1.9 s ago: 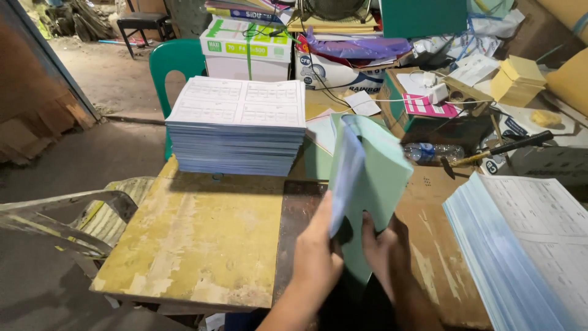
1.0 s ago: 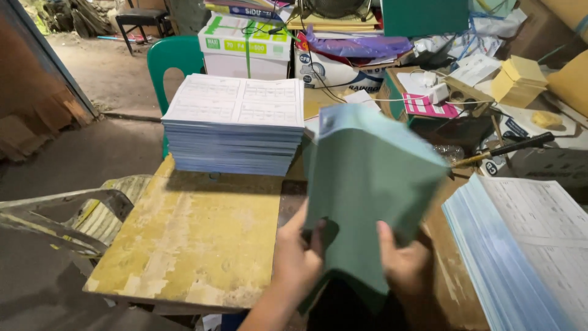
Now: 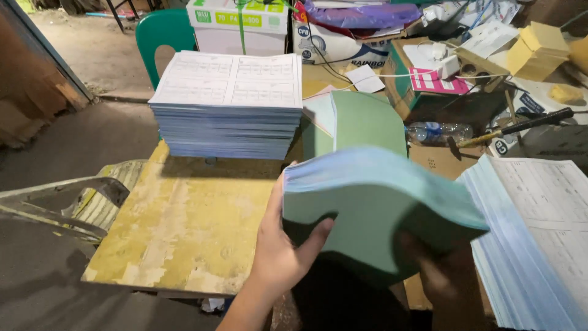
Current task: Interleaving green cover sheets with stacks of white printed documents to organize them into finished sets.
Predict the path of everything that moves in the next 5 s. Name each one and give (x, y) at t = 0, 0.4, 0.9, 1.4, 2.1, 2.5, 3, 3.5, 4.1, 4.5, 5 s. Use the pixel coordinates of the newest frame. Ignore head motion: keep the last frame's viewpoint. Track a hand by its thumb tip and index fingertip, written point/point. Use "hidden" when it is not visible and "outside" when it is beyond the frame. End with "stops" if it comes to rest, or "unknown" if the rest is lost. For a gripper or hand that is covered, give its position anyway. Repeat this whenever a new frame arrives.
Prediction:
bundle of printed forms: (372, 211) (380, 209) (377, 171) (383, 213) (364, 202) (371, 203) (374, 175) (381, 211) (373, 200) (372, 214) (372, 216)
left hand: (328, 218)/(297, 167) (325, 216)/(315, 187) (320, 213)/(310, 177) (321, 217)/(312, 186) (322, 213)/(302, 175) (313, 211)/(303, 181) (321, 207)/(315, 179) (319, 217)/(309, 187) (320, 221)/(312, 198) (320, 224)/(310, 189) (315, 229)/(304, 196)
right hand: (405, 235)/(430, 202) (411, 232)/(425, 214) (386, 218)/(402, 198) (408, 231)/(424, 209) (397, 226)/(405, 203) (411, 229)/(419, 210) (386, 216)/(397, 203) (407, 227)/(420, 212) (397, 230)/(408, 219) (397, 228)/(407, 213) (414, 235)/(424, 221)

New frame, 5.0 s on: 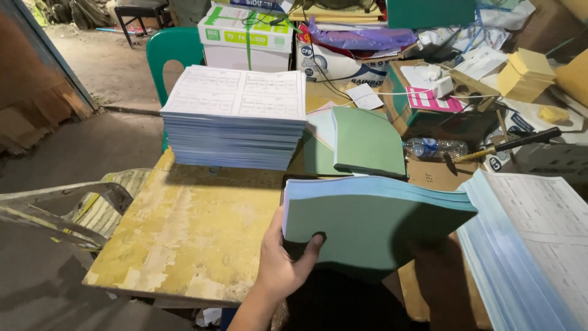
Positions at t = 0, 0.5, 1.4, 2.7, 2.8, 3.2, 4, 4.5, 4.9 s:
bundle of printed forms: (372, 222) (362, 225) (373, 219) (346, 215) (339, 211) (349, 241) (350, 249) (352, 211) (353, 244)
left hand: (317, 233)/(307, 201) (314, 233)/(312, 214) (297, 232)/(293, 218) (289, 230)/(273, 214) (295, 236)/(296, 210) (287, 237)/(267, 209) (283, 243)/(272, 214) (296, 237)/(299, 215) (285, 242)/(278, 224)
right hand: (413, 243)/(423, 229) (356, 217)/(352, 194) (419, 256)/(430, 245) (392, 235)/(397, 236) (377, 234)/(382, 228) (420, 264)/(426, 237) (421, 271)/(420, 269) (386, 236)/(404, 253) (425, 264)/(427, 245)

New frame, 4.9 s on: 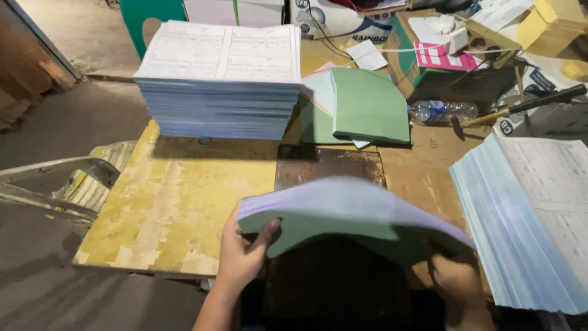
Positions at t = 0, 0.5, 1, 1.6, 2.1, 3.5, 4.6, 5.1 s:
bundle of printed forms: (351, 219) (352, 199) (359, 208) (358, 195) (354, 221) (345, 212) (328, 246) (339, 252)
left hand: (278, 219)/(271, 200) (286, 216)/(267, 199) (287, 214)/(278, 189) (284, 206)/(277, 190) (278, 216)/(267, 192) (271, 223)/(254, 190) (276, 225)/(270, 209) (279, 225)/(274, 207)
right hand: (426, 236)/(429, 217) (399, 220)/(409, 217) (417, 229)/(421, 251) (414, 215)/(433, 239) (429, 237)/(427, 216) (422, 234)/(430, 203) (388, 248)/(392, 233) (300, 297)/(314, 252)

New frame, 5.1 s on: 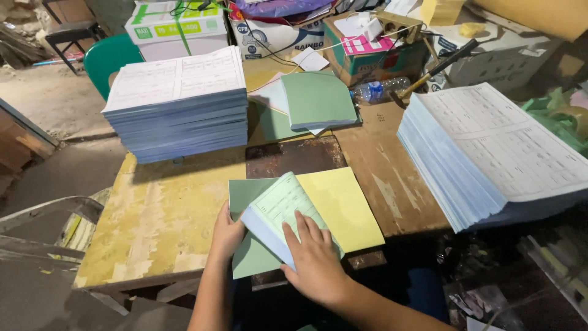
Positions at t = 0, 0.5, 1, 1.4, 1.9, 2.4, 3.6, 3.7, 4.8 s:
bundle of printed forms: (308, 219) (303, 217) (300, 217) (289, 224) (315, 157) (298, 219) (300, 192) (306, 198) (541, 119)
left hand: (250, 209)/(245, 196) (249, 208)/(244, 195) (247, 211)/(243, 200) (242, 211)/(241, 200) (252, 216)/(238, 209) (248, 227)/(247, 222) (229, 213)/(207, 197) (236, 217)/(221, 199) (450, 58)/(446, 60)
right hand: (281, 266)/(285, 223) (282, 265)/(285, 225) (292, 286)/(292, 246) (283, 269)/(266, 243) (339, 175)/(351, 176) (356, 209)/(360, 197) (368, 201)/(373, 197) (364, 205)/(372, 189) outside

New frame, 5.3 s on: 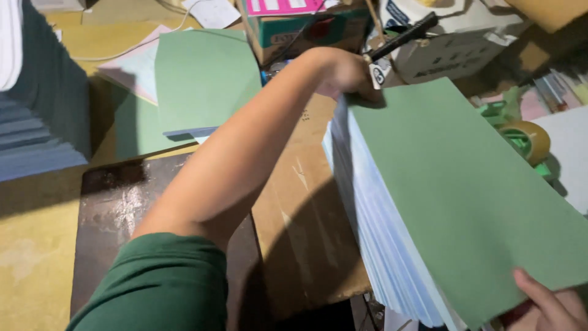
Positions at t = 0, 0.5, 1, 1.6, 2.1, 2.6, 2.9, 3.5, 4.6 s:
bundle of printed forms: (464, 193) (461, 187) (462, 188) (465, 194) (457, 190) (454, 195) (455, 196) (451, 221) (460, 201)
green cover sheet: hidden hidden hidden hidden hidden hidden hidden (510, 227) (246, 280)
left hand: (386, 101)/(371, 106) (394, 94)/(376, 95) (385, 88)/(373, 88) (440, 140)/(437, 107) (436, 138)/(431, 107) (433, 138)/(428, 107) (431, 138)/(425, 108) (501, 278)/(528, 235) (406, 244)/(368, 200)
right hand: (523, 270)/(535, 238) (527, 264)/(522, 230) (522, 260)/(509, 230) (530, 264)/(510, 251) (458, 330)/(473, 298) (469, 314)/(466, 282) (473, 307)/(466, 285) (525, 284)/(528, 271) outside/(544, 193)

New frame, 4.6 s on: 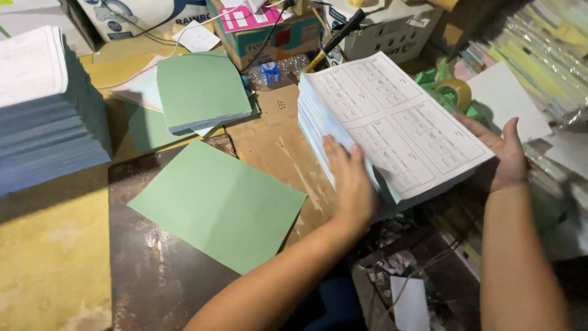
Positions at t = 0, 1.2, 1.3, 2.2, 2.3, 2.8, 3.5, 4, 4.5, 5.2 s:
bundle of printed forms: (393, 127) (402, 129) (405, 127) (424, 115) (424, 115) (400, 128) (389, 119) stops
green cover sheet: (219, 204) (219, 204) (219, 204) (219, 204) (219, 204) (219, 204) (213, 202) (196, 206) (196, 203) (203, 204)
left hand: (351, 150)/(326, 137) (365, 38)/(358, 34) (374, 35)/(359, 46) (366, 56)/(353, 28) (352, 99)/(334, 71) (346, 134)/(348, 102) (273, 253)/(248, 216) (262, 281)/(246, 216) (266, 280)/(259, 242) (280, 268)/(261, 240)
right hand: (518, 116)/(456, 114) (445, 204)/(483, 165) (437, 210)/(466, 172) (560, 171)/(538, 141) (541, 154)/(492, 127) (497, 166)/(493, 156) (311, 239)/(308, 228) (283, 207)/(297, 181) (281, 203)/(293, 184) (276, 208)/(291, 190)

